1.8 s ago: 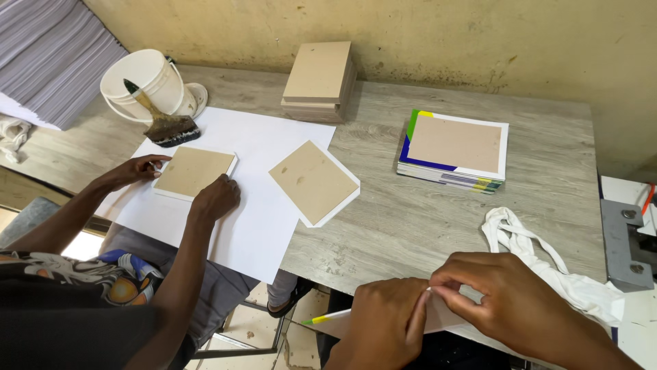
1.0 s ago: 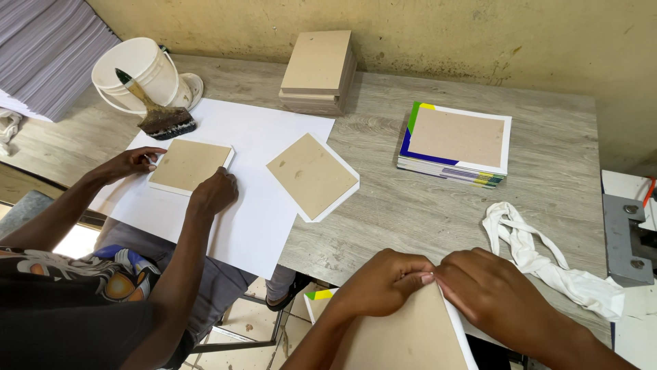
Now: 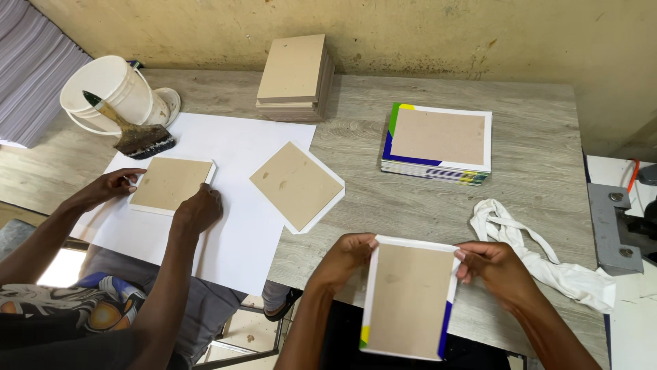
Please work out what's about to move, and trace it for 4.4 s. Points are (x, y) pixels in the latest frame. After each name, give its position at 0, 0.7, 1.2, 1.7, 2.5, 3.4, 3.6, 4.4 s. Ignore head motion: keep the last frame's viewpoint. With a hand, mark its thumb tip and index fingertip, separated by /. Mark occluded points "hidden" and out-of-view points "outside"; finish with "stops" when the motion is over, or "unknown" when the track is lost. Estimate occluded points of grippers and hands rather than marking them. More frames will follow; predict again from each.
cardboard cover wrapped in printed paper: (410, 298) (415, 289) (383, 291) (382, 285) (380, 287) (417, 306) (416, 317) (440, 338)
white cloth rag: (544, 265) (544, 265) (544, 265) (452, 208) (514, 254) (537, 284) stops
left hand: (379, 239)/(367, 258) (418, 247)/(414, 221) (410, 263)/(429, 242) (397, 267)/(412, 255) (390, 266)/(406, 255) (371, 315)/(373, 309) (366, 295)/(370, 273) (396, 285)/(393, 300)
right hand: (457, 254)/(448, 253) (425, 252)/(433, 230) (420, 279)/(433, 256) (394, 232)/(398, 231) (455, 284)/(461, 287) (375, 287)/(368, 271) (378, 284)/(383, 292) (402, 295)/(398, 306)

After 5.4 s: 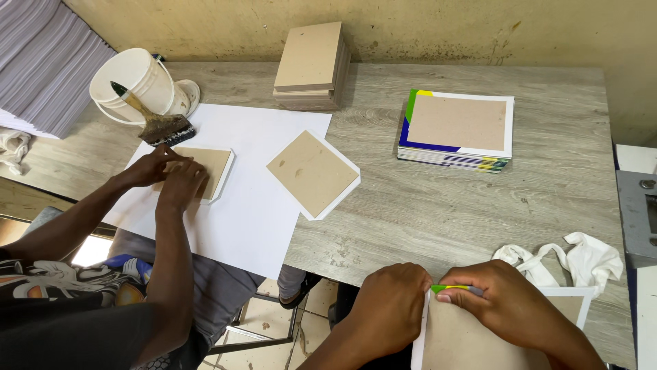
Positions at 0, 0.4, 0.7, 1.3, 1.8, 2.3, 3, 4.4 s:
cardboard cover wrapped in printed paper: (488, 339) (463, 327) (451, 299) (435, 327) (426, 337) (420, 338) (409, 336) (426, 275)
left hand: (420, 294)/(421, 294) (416, 260)/(432, 274) (363, 262)/(413, 256) (425, 290)/(435, 294) (420, 309)/(424, 314) (418, 309)/(417, 318) (392, 295)/(410, 301) (407, 253)/(419, 219)
right hand: (437, 293)/(439, 304) (450, 271)/(447, 293) (508, 236)/(499, 254) (434, 300)/(435, 295) (427, 306)/(426, 313) (436, 306)/(431, 311) (450, 296)/(445, 288) (438, 254)/(454, 224)

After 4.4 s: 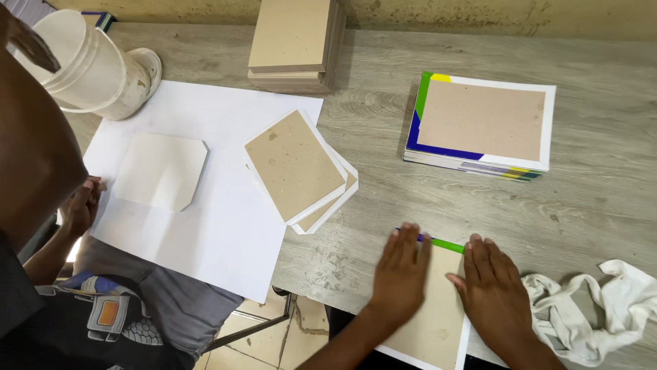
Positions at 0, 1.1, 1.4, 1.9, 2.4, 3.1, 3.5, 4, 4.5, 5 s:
cardboard cover wrapped in printed paper: (433, 303) (392, 304) (389, 306) (390, 311) (390, 315) (392, 310) (395, 317) (436, 263) (520, 78) (488, 115)
white cloth rag: (590, 308) (562, 296) (528, 282) (484, 255) (523, 323) (544, 349) (639, 337) (590, 315) stops
left hand: (412, 273)/(426, 234) (409, 287)/(430, 275) (401, 295)/(420, 277) (410, 297)/(420, 288) (411, 300)/(424, 289) (404, 294)/(420, 290) (334, 324)/(333, 323) (376, 271)/(372, 292) (432, 81)/(432, 88) (429, 131)/(410, 104)
right hand: (448, 277)/(468, 244) (474, 278)/(462, 272) (442, 273)/(445, 276) (406, 246)/(416, 255) (468, 331)/(458, 338) outside (555, 308)/(558, 304) (498, 276)/(482, 271) (586, 103)/(573, 86) (563, 139)/(576, 118)

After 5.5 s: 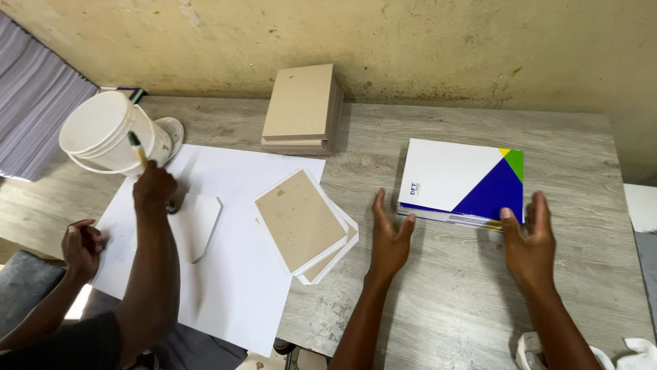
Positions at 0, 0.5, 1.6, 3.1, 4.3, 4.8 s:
white cloth rag: (585, 357) (585, 357) (585, 357) (585, 357) (503, 286) (480, 283)
cardboard cover wrapped in printed paper: (330, 255) (330, 255) (322, 241) (424, 344) (423, 348) (418, 346)
left hand: (413, 213)/(381, 188) (259, 280)/(266, 269) (260, 272)/(261, 263) (408, 309)/(390, 274) (442, 328)/(423, 289) (431, 328)/(405, 294)
right hand: (506, 212)/(540, 192) (489, 291)/(480, 286) (349, 216)/(350, 210) (455, 330)/(460, 303) (445, 301)/(443, 310) (427, 296)/(428, 304)

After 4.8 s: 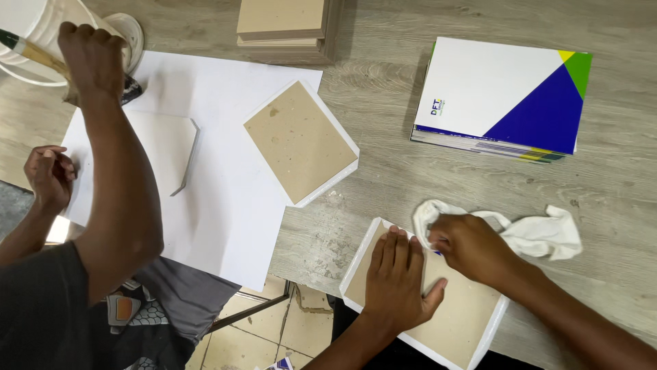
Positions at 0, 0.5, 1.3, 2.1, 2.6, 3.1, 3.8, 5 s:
white cloth rag: (508, 232) (469, 206) (603, 247) (603, 247) (603, 247) (499, 204) (515, 204) (591, 213)
cardboard cover wrapped in printed paper: (426, 296) (428, 298) (418, 298) (439, 288) (449, 286) (441, 283) (439, 283) (438, 292)
left hand: (444, 280)/(416, 241) (432, 275)/(413, 256) (400, 318)/(393, 299) (395, 249)/(401, 227) (459, 269)/(466, 232) (456, 272)/(463, 247) (455, 269)/(428, 219) (392, 287)/(393, 281)
right hand: (440, 241)/(440, 250) (404, 221)/(409, 234) (490, 285)/(492, 264) (470, 275)/(472, 239) (474, 267)/(483, 261) (463, 230)/(452, 225) (488, 242)/(481, 248) (590, 267)/(578, 238)

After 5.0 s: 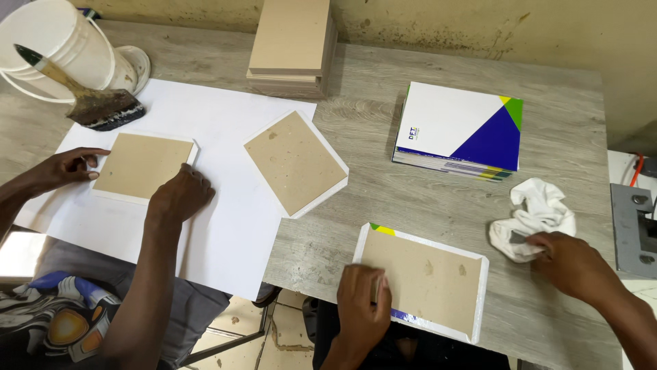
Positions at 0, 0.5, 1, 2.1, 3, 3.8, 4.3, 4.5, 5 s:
white cloth rag: (534, 219) (550, 217) stops
cardboard cover wrapped in printed paper: (421, 282) (406, 299) (448, 341) outside (446, 331) outside outside outside (408, 324)
left hand: (382, 281)/(383, 275) (391, 312)/(405, 338) (362, 316)/(373, 299) (439, 329)/(439, 336) (396, 325)/(412, 312) (422, 352)/(431, 339) (434, 342)/(428, 345) (429, 336)/(425, 340) (369, 275)/(378, 290)
right hand: (538, 264)/(528, 243) (372, 238)/(384, 248) (387, 307)/(405, 316) (449, 345)/(449, 353) (539, 278)/(483, 276) (461, 343)/(460, 351) (443, 328)/(442, 339) (434, 330)/(441, 332) (482, 274)/(452, 274)

